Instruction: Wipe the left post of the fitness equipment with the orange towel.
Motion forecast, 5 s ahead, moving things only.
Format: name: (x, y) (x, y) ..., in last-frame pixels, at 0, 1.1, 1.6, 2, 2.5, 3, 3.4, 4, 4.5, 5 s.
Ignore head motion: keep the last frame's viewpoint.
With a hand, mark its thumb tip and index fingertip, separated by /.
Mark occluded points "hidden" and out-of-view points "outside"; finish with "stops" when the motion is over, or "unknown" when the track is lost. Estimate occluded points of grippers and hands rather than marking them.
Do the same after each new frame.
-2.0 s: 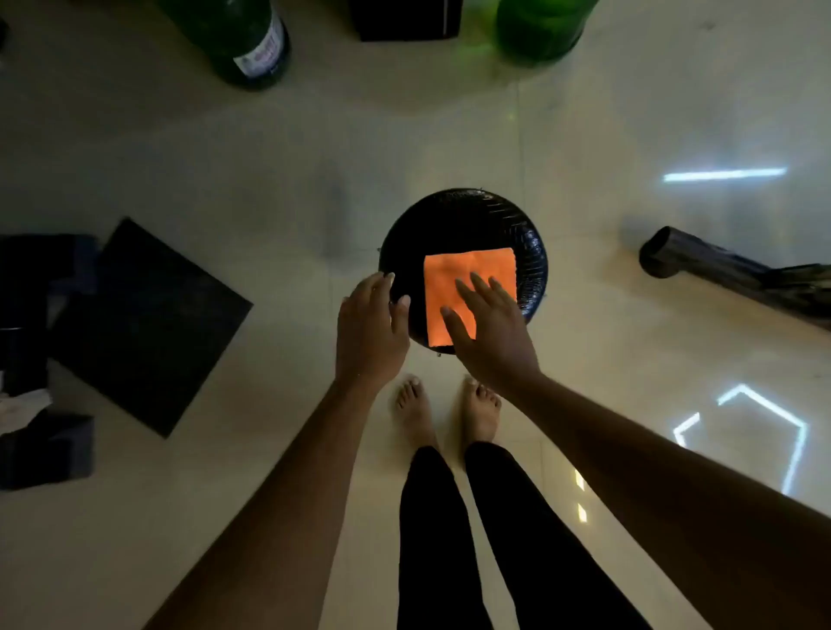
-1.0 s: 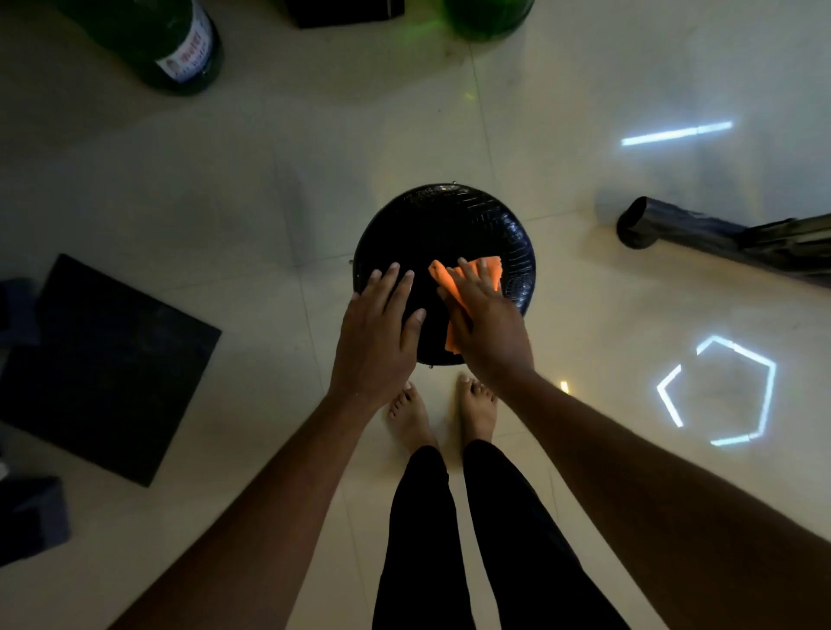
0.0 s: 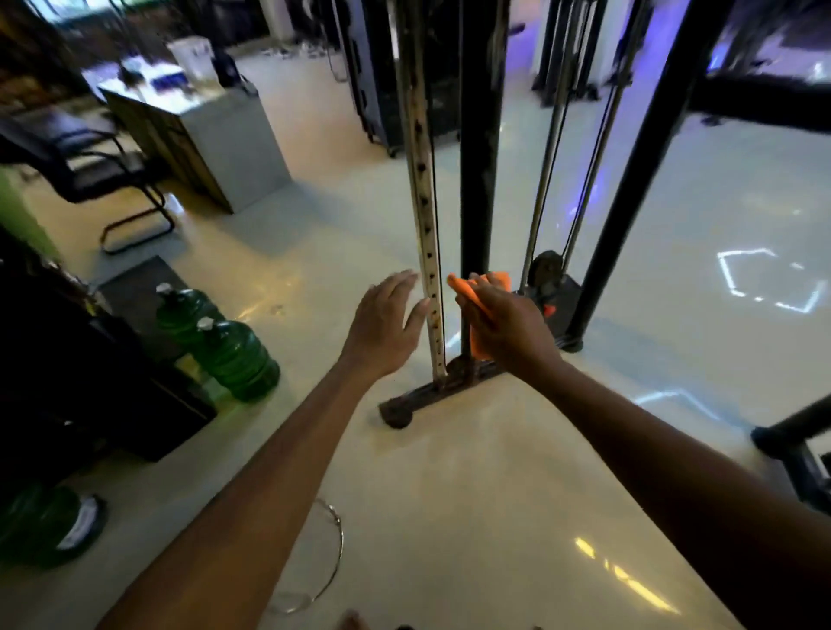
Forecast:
orange towel: (483, 309) outside outside outside outside outside outside outside outside outside
left hand: (427, 297)/(417, 276) outside outside outside outside outside outside outside outside outside
right hand: (461, 301)/(460, 278) outside outside outside outside outside outside outside outside outside

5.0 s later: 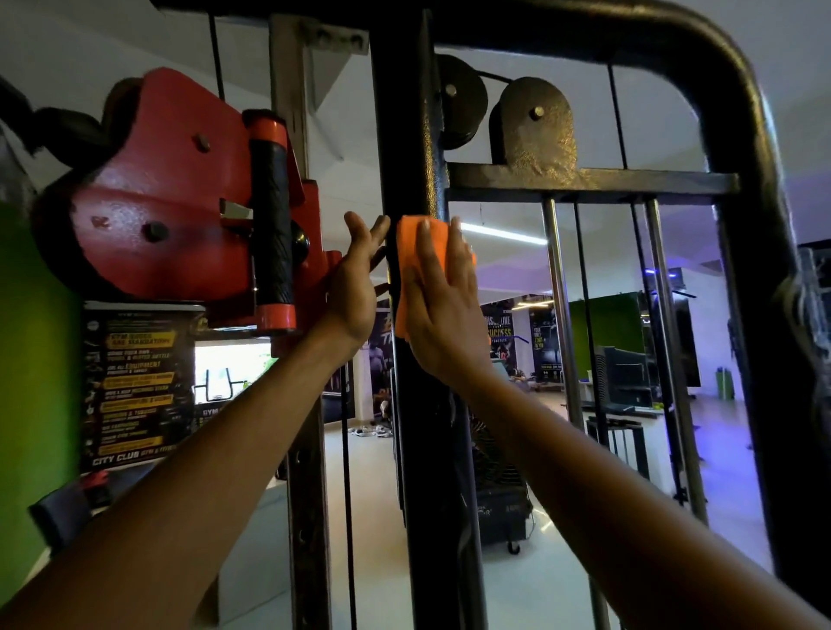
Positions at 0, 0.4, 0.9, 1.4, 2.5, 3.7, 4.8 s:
orange towel: (434, 275) (438, 348) (436, 380) (438, 378) (445, 342) (450, 507) (457, 604)
left hand: (347, 215)/(388, 214) (347, 229)/(390, 229) (391, 265)/(390, 244) (393, 284)/(396, 253) (402, 292)/(390, 257) (404, 368)/(395, 323) (411, 439)/(404, 393)
right hand: (409, 275)/(432, 221) (415, 349)/(439, 295) (415, 381)/(441, 325) (418, 375)/(446, 320) (419, 346)/(444, 292) (422, 514)/(450, 455) (427, 608)/(456, 545)

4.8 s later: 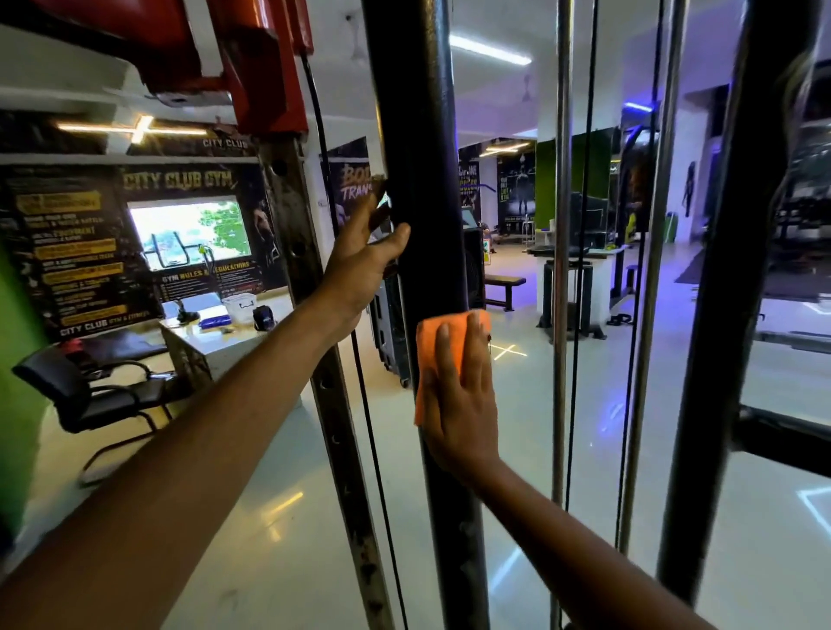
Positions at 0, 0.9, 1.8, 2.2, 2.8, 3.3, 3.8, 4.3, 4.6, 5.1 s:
orange towel: (452, 365) (446, 323) (454, 394) (463, 448) (465, 443) (468, 467) (467, 502) (466, 503) (457, 415) (460, 460)
left hand: (406, 230)/(396, 185) (407, 256)/(402, 219) (415, 319)/(413, 293) (417, 326)/(410, 298) (426, 355)/(413, 327) (427, 364)/(413, 333) (421, 376)/(414, 345) (416, 390)/(416, 359) (423, 390)/(418, 362) (428, 418)/(422, 399)
right hand: (426, 372)/(451, 323) (421, 332)/(453, 284) (429, 398)/(469, 350) (433, 465)/(464, 413) (437, 460)/(459, 408) (441, 483)/(466, 429) (440, 523)/(468, 468) (441, 524)/(470, 473) (437, 424)/(469, 382) (437, 469)/(472, 428)

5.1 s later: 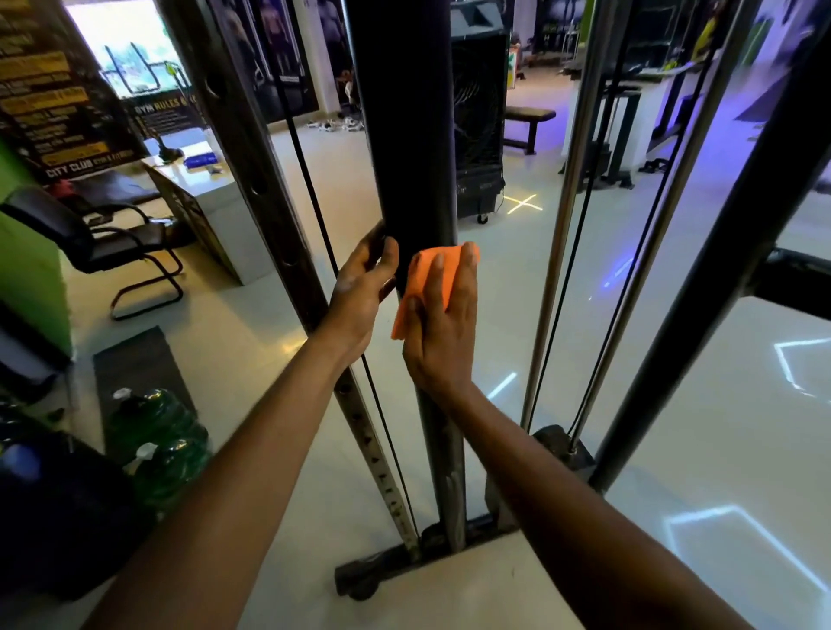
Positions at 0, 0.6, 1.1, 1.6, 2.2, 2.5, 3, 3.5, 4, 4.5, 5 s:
orange towel: (434, 288) (440, 315) (447, 349) (445, 375) (453, 430) (451, 430) (454, 461) (451, 461) (453, 483) (453, 491) (456, 515)
left hand: (397, 239)/(396, 222) (403, 288)/(403, 269) (411, 330)/(410, 317) (415, 351)/(410, 335) (420, 390)/(423, 373) (422, 408)/(430, 391) (425, 431)/(429, 410) (421, 448)/(419, 422) (433, 460)/(426, 436) (434, 468)/(427, 445) (436, 480)/(434, 460)
right hand: (409, 298)/(449, 252) (418, 331)/(454, 287) (426, 366)/(459, 324) (422, 391)/(455, 358) (438, 445)/(455, 415) (433, 436)/(456, 409) (438, 464)/(456, 446) (435, 465)/(454, 449) (439, 489)/(456, 466) (438, 496)/(456, 478) (445, 516)/(460, 500)

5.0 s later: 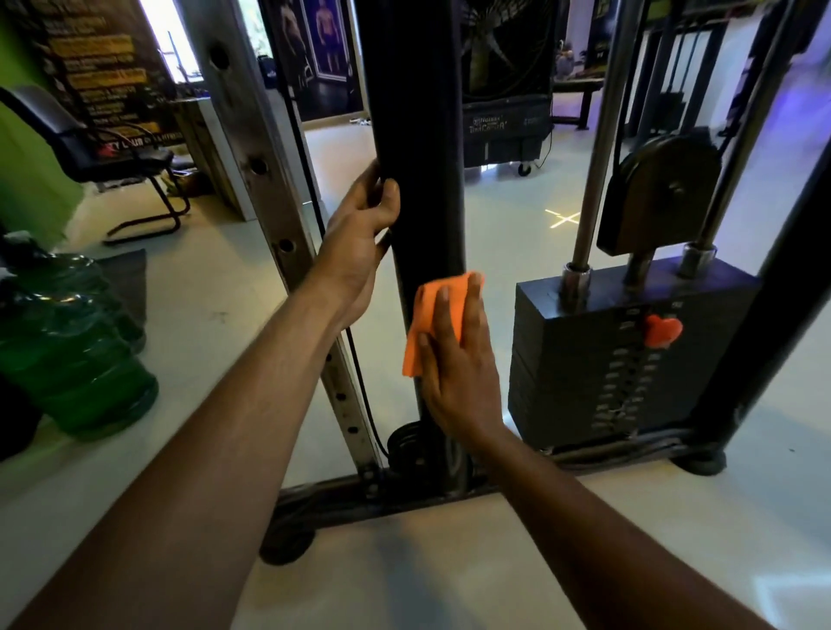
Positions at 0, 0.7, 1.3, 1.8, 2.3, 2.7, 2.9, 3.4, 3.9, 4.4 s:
orange towel: (441, 323) (439, 296) (444, 345) (444, 367) (446, 387) (447, 362) (452, 381) (455, 412) (456, 426) (453, 428)
left hand: (394, 193)/(397, 164) (396, 253)/(401, 228) (402, 282)/(415, 268) (404, 298)/(418, 291) (410, 313)/(419, 306) (408, 315)/(420, 309) (419, 337)/(417, 322) (415, 361)/(416, 344) (421, 374)/(420, 349) (424, 402)/(418, 373)
right hand: (417, 335)/(451, 278) (415, 308)/(455, 255) (419, 358)/(455, 309) (418, 381)/(452, 339) (423, 401)/(454, 362) (421, 372)/(454, 331) (424, 401)/(452, 358) (435, 429)/(453, 386) (436, 437)/(453, 399) (436, 437)/(457, 403)

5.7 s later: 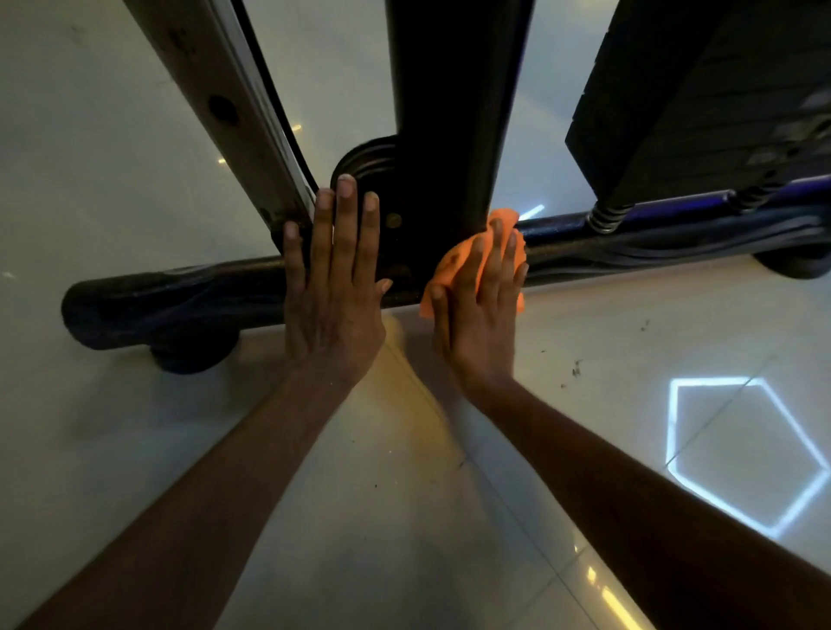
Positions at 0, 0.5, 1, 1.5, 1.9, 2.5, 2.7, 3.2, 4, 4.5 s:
orange towel: (476, 266) (479, 263) (453, 305) (400, 297) (403, 289) (388, 291) (389, 291) (238, 310) (153, 301) (118, 307)
left hand: (385, 273)/(360, 197) (379, 274)/(361, 199) (336, 331)/(336, 279) (286, 313)/(260, 263) (288, 312)/(264, 259) (285, 312)/(263, 256) (281, 313)/(259, 259) (157, 340)/(138, 300) (50, 308)/(84, 307) outside/(91, 317)
right hand: (439, 282)/(486, 231) (445, 270)/(499, 231) (446, 316)/(464, 265) (347, 317)/(373, 268) (366, 308)/(369, 261) (337, 299)/(350, 248) (368, 327)/(351, 279) (212, 336)/(201, 282) (116, 328)/(96, 272) (97, 345)/(54, 286)

